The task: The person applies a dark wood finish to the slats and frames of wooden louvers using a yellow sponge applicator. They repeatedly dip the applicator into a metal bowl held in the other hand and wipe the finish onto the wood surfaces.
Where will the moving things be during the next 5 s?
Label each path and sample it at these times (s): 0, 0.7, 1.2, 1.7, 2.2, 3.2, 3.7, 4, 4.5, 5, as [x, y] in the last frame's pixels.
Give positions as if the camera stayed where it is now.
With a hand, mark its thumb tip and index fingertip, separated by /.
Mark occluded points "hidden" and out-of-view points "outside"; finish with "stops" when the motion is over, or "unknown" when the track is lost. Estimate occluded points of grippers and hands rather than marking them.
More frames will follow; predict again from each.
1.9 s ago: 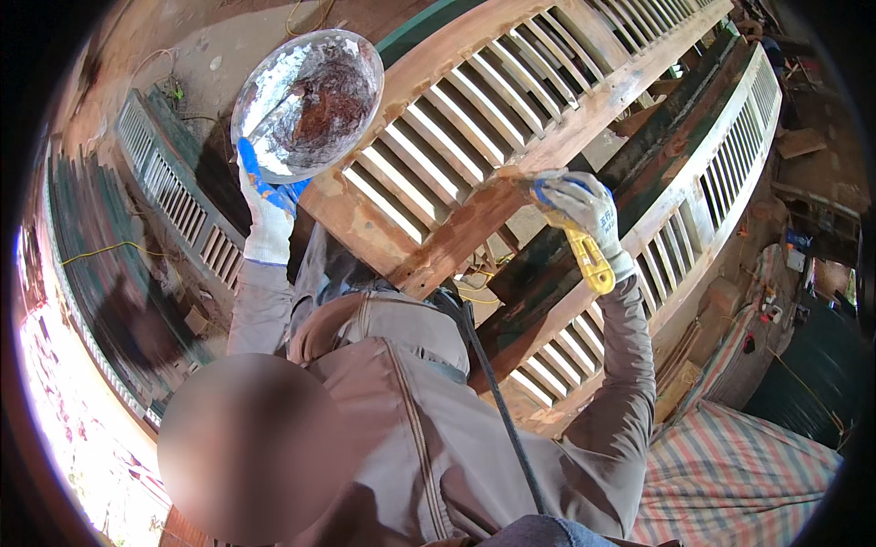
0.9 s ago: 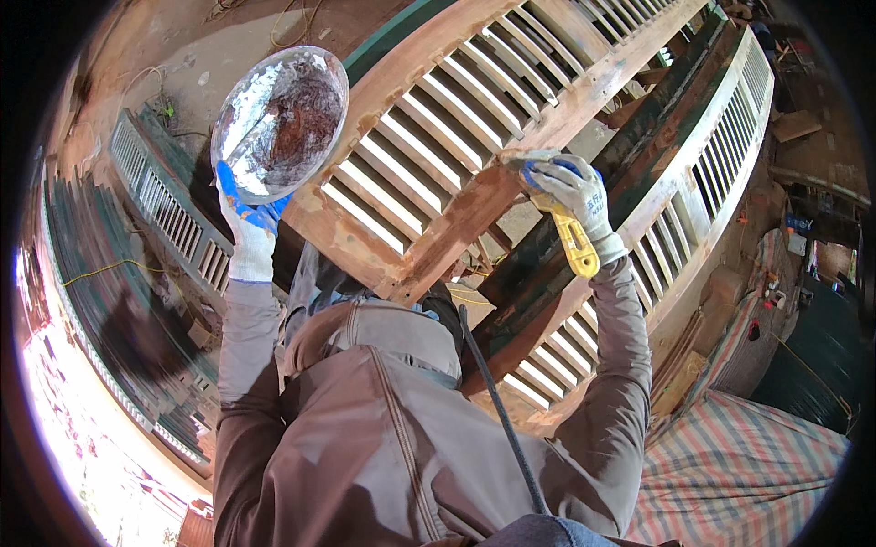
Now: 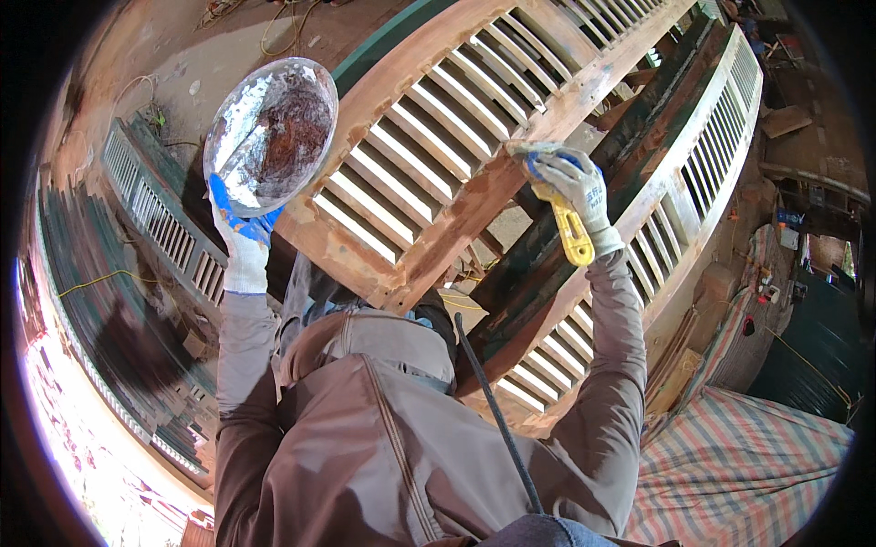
yellow-handled putty knife: [558, 205] [553, 199] [578, 199] [580, 173] [592, 178] [562, 166] [564, 164] [576, 155] [586, 160] [596, 169]
right hand: [547, 185]/[538, 163] [562, 175]/[554, 156] [565, 175]/[555, 151] [574, 153]/[570, 127] [588, 161]/[582, 133] [574, 153]/[572, 125] [569, 154]/[564, 126] [582, 142]/[580, 116] [590, 149]/[588, 123] [595, 152]/[590, 129]

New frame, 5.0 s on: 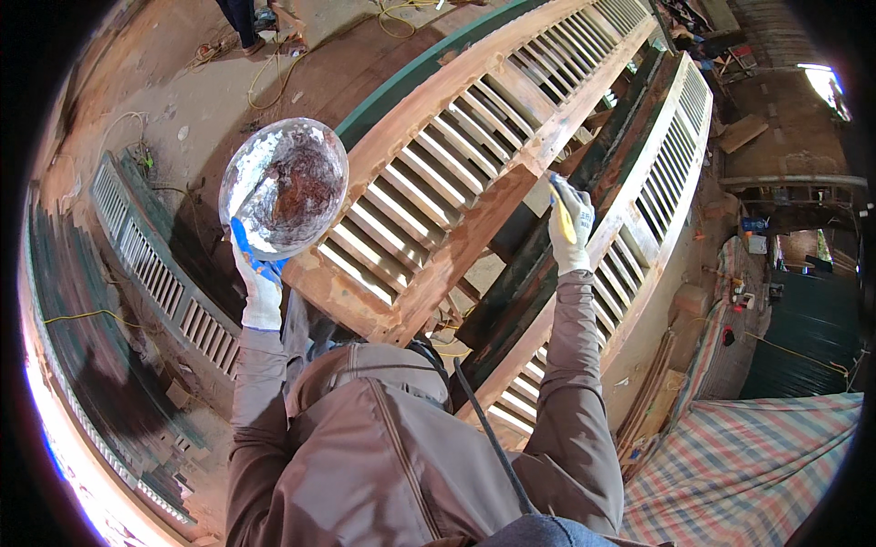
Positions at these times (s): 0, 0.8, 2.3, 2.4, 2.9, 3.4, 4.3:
metal bowl of brown filler: [283, 189] [285, 185] [283, 185] [285, 185] [327, 188] [391, 201] [302, 169]
yellow-handled putty knife: [560, 211] [560, 184] [577, 176] [564, 179] [527, 216] [434, 200] [542, 181]
left hand: [231, 229]/[247, 207] [234, 223]/[248, 201] [231, 229]/[244, 207] [234, 228]/[245, 207] [290, 244]/[266, 221] [338, 231]/[333, 189] [247, 218]/[254, 195]
right hand: [558, 196]/[553, 177] [558, 171]/[565, 157] [576, 175]/[573, 156] [563, 180]/[561, 159] [490, 220]/[495, 199] [415, 225]/[416, 204] [548, 173]/[547, 156]

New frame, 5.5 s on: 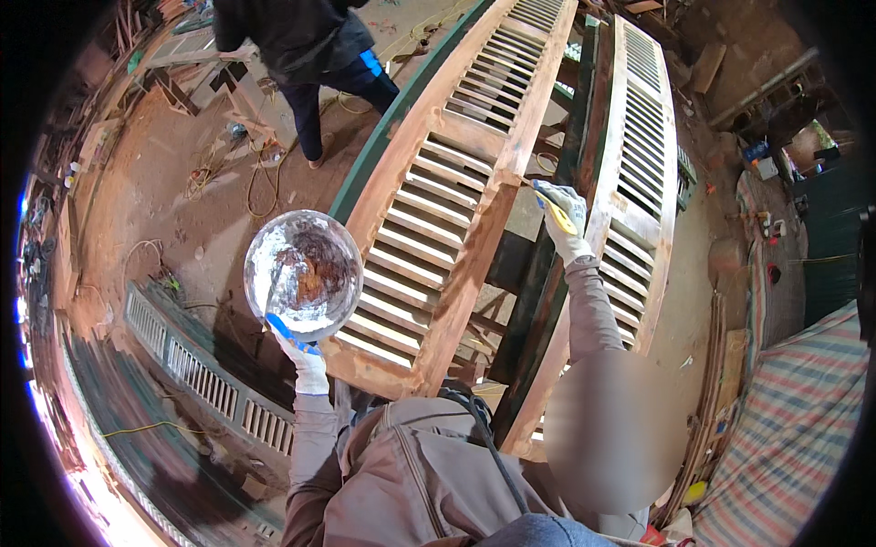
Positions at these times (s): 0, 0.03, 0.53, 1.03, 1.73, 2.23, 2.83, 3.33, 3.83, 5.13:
yellow-handled putty knife: [546, 204] [544, 206] [552, 222] [529, 211] [541, 205] [516, 165] [522, 161] [523, 163] [530, 156] outside
left hand: [271, 327]/[271, 306] [270, 328]/[270, 307] [270, 327]/[270, 305] [270, 325]/[271, 304] [270, 325]/[271, 305] [273, 332]/[268, 313] [283, 334]/[274, 314] [279, 337]/[271, 317] [276, 325]/[275, 308] [269, 297]/[277, 264]
right hand: [541, 200]/[535, 184] [540, 201]/[534, 185] [544, 215]/[534, 200] [526, 209]/[518, 192] [539, 200]/[533, 187] [522, 161]/[513, 146] [525, 156]/[518, 147] [521, 162]/[515, 151] [530, 159]/[521, 146] outside/[570, 542]

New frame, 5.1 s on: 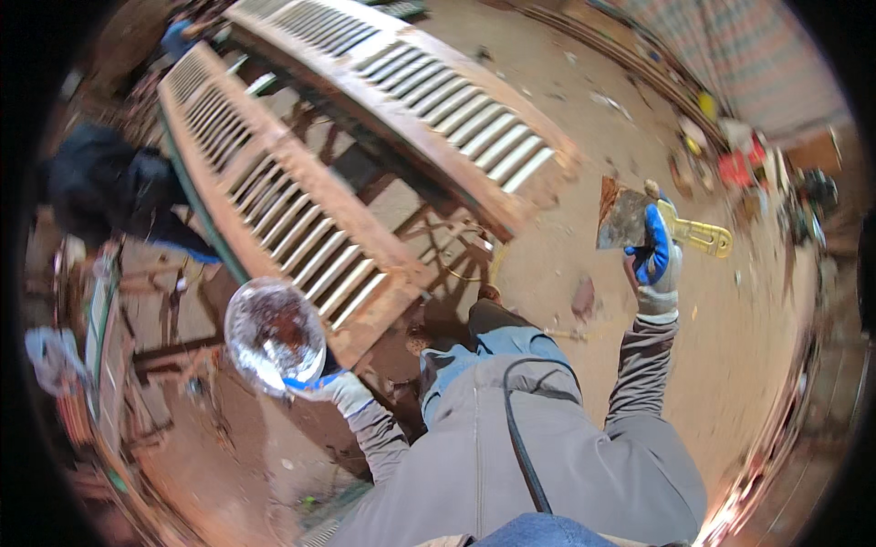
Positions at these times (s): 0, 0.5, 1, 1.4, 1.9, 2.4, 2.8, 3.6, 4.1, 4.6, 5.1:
metal bowl of brown filler: [276, 336] [445, 210] [647, 167] [672, 135] [621, 65] outside outside [292, 0] [347, 69] [371, 82] [374, 81]
yellow-handled putty knife: [660, 226] [739, 308] [730, 207] [674, 149] [629, 67] outside outside outside [233, 41] [240, 64] [238, 63]
left hand: [279, 368]/[266, 353] [438, 276]/[398, 254] [627, 171]/[604, 160] [662, 144]/[641, 128] [617, 73]/[593, 69] [528, 6]/[509, 5] outside outside/[298, 17] [382, 36]/[385, 59] [384, 52]/[408, 65] [389, 47]/[411, 62]
right hand: [651, 220]/[648, 198] [730, 301]/[740, 290] [720, 200]/[716, 189] [671, 145]/[669, 134] [622, 70]/[618, 65] outside outside outside [233, 44]/[223, 51] [237, 70]/[229, 77] [236, 68]/[227, 76]

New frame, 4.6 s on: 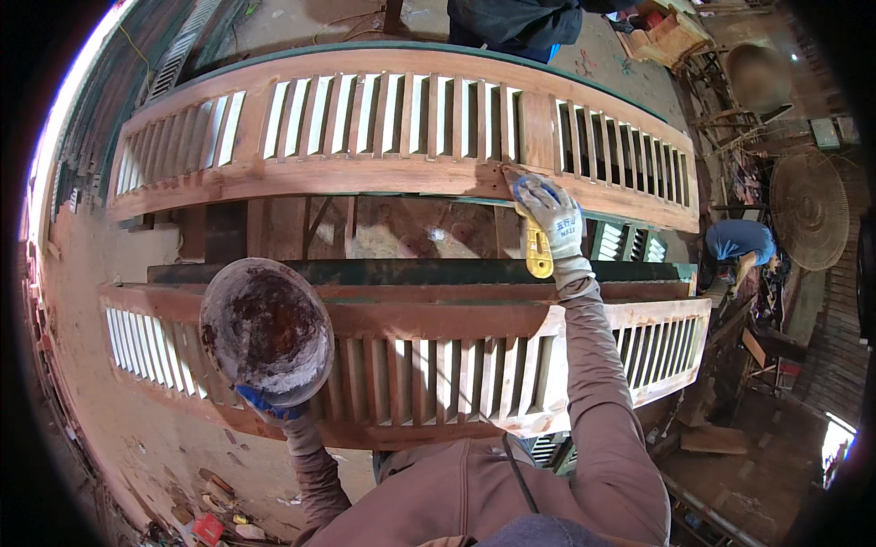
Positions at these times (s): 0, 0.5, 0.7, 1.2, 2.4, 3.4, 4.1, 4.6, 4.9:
metal bowl of brown filler: [267, 332] [265, 336] [265, 339] [266, 344] [256, 345] [252, 344] [269, 341] stops
yellow-handled putty knife: [528, 222] [533, 220] [543, 228] [559, 234] [564, 230] [565, 219] [555, 223] [518, 226] [514, 218]
left hand: [283, 380]/[239, 377] [276, 390]/[239, 381] [275, 394]/[240, 384] [274, 394]/[242, 387] [249, 395]/[236, 381] [255, 397]/[233, 384] [289, 393]/[246, 391] [281, 402]/[247, 393] [280, 401]/[245, 393]
right hand: [524, 210]/[519, 189] [526, 211]/[521, 188] [529, 232]/[523, 194] [548, 213]/[550, 195] [555, 224]/[556, 202] [554, 209]/[552, 186] [535, 207]/[525, 188] [510, 203]/[502, 184] [506, 206]/[498, 189]

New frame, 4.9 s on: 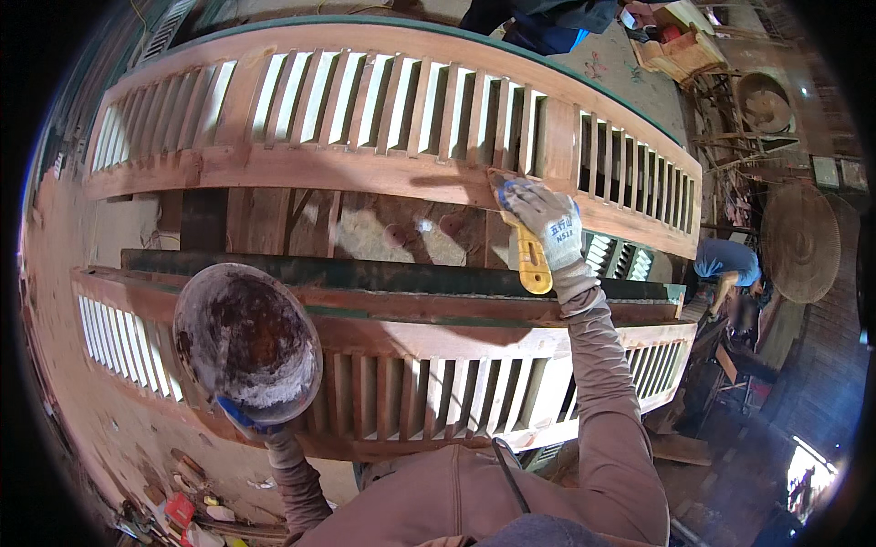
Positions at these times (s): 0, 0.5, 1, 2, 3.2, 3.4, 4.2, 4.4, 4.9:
metal bowl of brown filler: [248, 343] [249, 340] [253, 341] [233, 293] [215, 186] [219, 181] [254, 176] [243, 182] [227, 182]
yellow-handled putty knife: [521, 232] [531, 235] [497, 240] [521, 227] [482, 229] [459, 230] [217, 186] [325, 223] [449, 226]
left hand: [259, 405]/[222, 394] [257, 404]/[223, 391] [267, 403]/[227, 393] [223, 370]/[200, 344] [195, 252]/[181, 232] [206, 246]/[185, 230] [208, 237]/[213, 213] [217, 253]/[199, 224] [208, 254]/[183, 232]
right hand: [514, 219]/[509, 199] [516, 220]/[517, 196] [492, 230]/[486, 201] [501, 213]/[501, 189] [465, 210]/[464, 184] [456, 217]/[453, 192] [235, 215]/[238, 201] [282, 224]/[287, 188] [445, 215]/[439, 185]

